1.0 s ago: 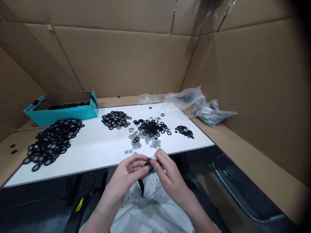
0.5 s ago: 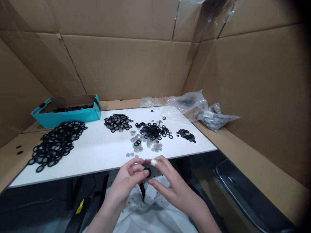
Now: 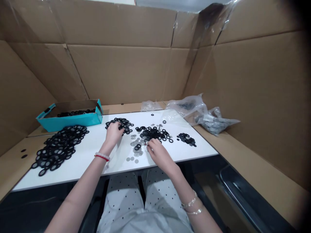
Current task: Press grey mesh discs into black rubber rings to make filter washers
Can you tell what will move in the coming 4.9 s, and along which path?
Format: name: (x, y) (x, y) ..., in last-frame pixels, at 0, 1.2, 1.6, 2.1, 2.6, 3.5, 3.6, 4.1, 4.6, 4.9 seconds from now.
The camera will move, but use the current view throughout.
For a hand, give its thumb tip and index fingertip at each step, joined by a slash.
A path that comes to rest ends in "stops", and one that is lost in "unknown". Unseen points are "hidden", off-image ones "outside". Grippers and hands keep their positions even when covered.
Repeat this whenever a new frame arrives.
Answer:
black rubber ring: (139, 146) (143, 153) (140, 162) (141, 165) (144, 172) (144, 175) (142, 174) (144, 180) (146, 176) (147, 170)
grey mesh disc: hidden (146, 150) (142, 164) (142, 166) (144, 171) (144, 175) (142, 175) (145, 181) (146, 176) (146, 171)
left hand: (124, 128)/(124, 125) (143, 157)/(143, 152) (141, 161)/(137, 155) (142, 163)/(140, 161) (145, 173)/(141, 168) (143, 174)/(141, 171) (142, 174)/(139, 173) (146, 179)/(144, 173) (147, 174)/(145, 166) (147, 166)/(145, 162)
right hand: (148, 146)/(146, 148) (145, 154)/(144, 151) (144, 162)/(148, 168) (145, 168)/(149, 173) (148, 170)/(152, 178) (147, 173)/(153, 182) (146, 174)/(151, 182) (149, 175)/(156, 187) (151, 180)/(151, 175) (148, 178)/(152, 170)

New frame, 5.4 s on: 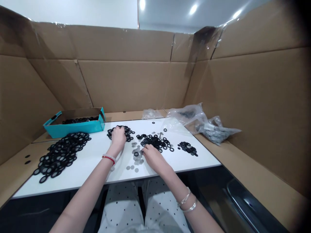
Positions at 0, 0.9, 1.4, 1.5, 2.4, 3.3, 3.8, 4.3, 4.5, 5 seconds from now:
black rubber ring: hidden (135, 142) (128, 168) (129, 167) (142, 156) (145, 169) (144, 175) (146, 185) (147, 186) (148, 189)
grey mesh disc: hidden hidden hidden (149, 145) (146, 154) (147, 169) (144, 175) (146, 185) (147, 186) (148, 189)
left hand: (123, 134)/(125, 131) (137, 142)/(137, 141) (128, 167)/(127, 166) (130, 166)/(129, 165) (142, 156)/(141, 154) (145, 169)/(142, 166) (144, 173)/(143, 170) (147, 183)/(142, 179) (148, 184)/(141, 185) (149, 186)/(141, 181)
right hand: (146, 153)/(143, 155) (147, 153)/(146, 152) (151, 148)/(148, 149) (151, 147)/(149, 148) (146, 156)/(146, 154) (148, 170)/(150, 173) (149, 177)/(149, 182) (150, 178)/(155, 189) (150, 179)/(155, 190) (152, 183)/(158, 196)

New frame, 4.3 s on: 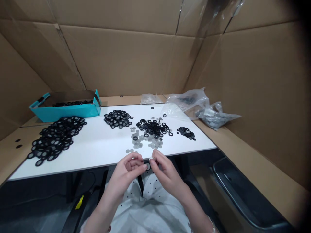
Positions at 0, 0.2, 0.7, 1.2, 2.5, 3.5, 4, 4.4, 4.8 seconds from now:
black rubber ring: (147, 166) (148, 167) (149, 170) (150, 178) (147, 170) (149, 170) (139, 152) (114, 115) hidden
grey mesh disc: (147, 166) (148, 167) (149, 170) (150, 179) (147, 170) (149, 171) (139, 152) hidden hidden
left hand: (149, 164)/(143, 161) (149, 165)/(142, 166) (151, 167)/(142, 163) (154, 179)/(146, 172) (149, 168)/(144, 161) (151, 168)/(146, 161) (142, 152)/(137, 150) (118, 116)/(117, 113) (137, 124)/(137, 122)
right hand: (151, 159)/(156, 170) (151, 161)/(156, 170) (154, 164)/(159, 176) (149, 167)/(156, 179) (154, 172)/(152, 172) (153, 171)/(157, 177) (146, 163)/(150, 158) (144, 137)/(142, 139) (146, 135)/(144, 137)

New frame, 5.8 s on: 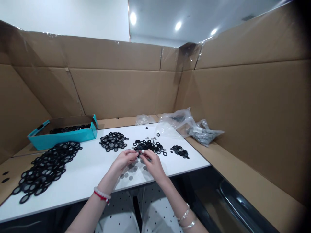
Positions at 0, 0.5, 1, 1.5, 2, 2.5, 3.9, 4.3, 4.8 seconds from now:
black rubber ring: (138, 154) (133, 155) (148, 161) (153, 177) (152, 183) (151, 185) (148, 192) (148, 192) (120, 152)
grey mesh disc: hidden hidden (170, 158) (156, 175) (153, 183) (151, 185) (148, 193) (148, 193) (120, 152)
left hand: (140, 154)/(137, 154) (135, 155)/(132, 154) (150, 160)/(147, 159) (154, 181)/(152, 176) (152, 183)/(145, 174) (150, 182)/(147, 178) (151, 189)/(145, 183) (150, 191)/(145, 183) (123, 152)/(120, 151)
right hand: (142, 155)/(139, 155) (178, 146)/(176, 148) (170, 158)/(170, 158) (157, 177)/(157, 184) (157, 186)/(159, 194) (153, 190)/(153, 190) (153, 188)/(157, 201) (151, 197)/(150, 196) (172, 157)/(170, 156)

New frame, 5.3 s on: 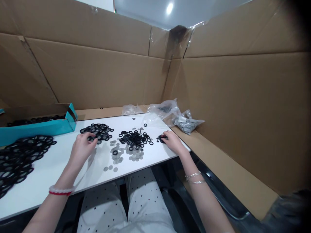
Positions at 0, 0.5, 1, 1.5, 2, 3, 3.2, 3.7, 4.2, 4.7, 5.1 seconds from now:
small dark stack of mesh discs: (162, 138) (141, 151) (131, 162) (169, 141) hidden hidden hidden hidden hidden hidden hidden
black rubber ring: (115, 153) (115, 153) (115, 153) (115, 153) (115, 153) (115, 153) (115, 153) (115, 153) (112, 152) (115, 149) (122, 145)
left hand: (97, 138)/(95, 136) (137, 154)/(135, 151) (130, 161)/(130, 157) (110, 164)/(109, 161) (105, 146)/(104, 133) (114, 152)/(114, 139) (112, 151)/(113, 139) (111, 152)/(115, 144) (112, 150)/(113, 151) (116, 144)/(113, 146) (123, 141)/(120, 142)
right hand: (163, 138)/(162, 139) (143, 150)/(145, 147) (132, 161)/(132, 157) (169, 138)/(168, 138) (137, 150)/(134, 146) (136, 149)/(134, 141) (137, 149)/(135, 144) (134, 151)/(132, 149) (134, 146)/(132, 147) (135, 139)/(135, 141) (133, 136)/(135, 137)

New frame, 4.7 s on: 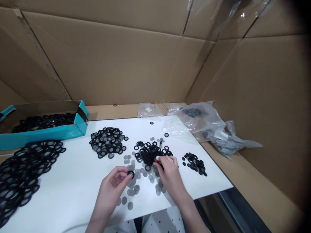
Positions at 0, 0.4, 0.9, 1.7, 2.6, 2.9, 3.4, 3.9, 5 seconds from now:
black rubber ring: (131, 175) (139, 169) (144, 167) (142, 172) (143, 178) (141, 178) (142, 177) (145, 180) (143, 179)
grey mesh disc: hidden (152, 160) (145, 165) (142, 172) (143, 179) stops
left hand: (132, 174)/(129, 173) (142, 168)/(138, 167) (147, 167)/(144, 164) (142, 169)/(136, 162) (144, 177)/(140, 170) (143, 176)/(137, 167) (143, 176)/(141, 171) (145, 181)/(144, 177) (144, 177)/(143, 179)
right hand: (157, 162)/(156, 164) (153, 157)/(157, 160) (149, 162)/(151, 164) (145, 173)/(145, 176) (148, 176)/(149, 183) (148, 183)/(146, 188) (150, 176)/(148, 184) (149, 175)/(152, 186) (148, 177)/(147, 185)

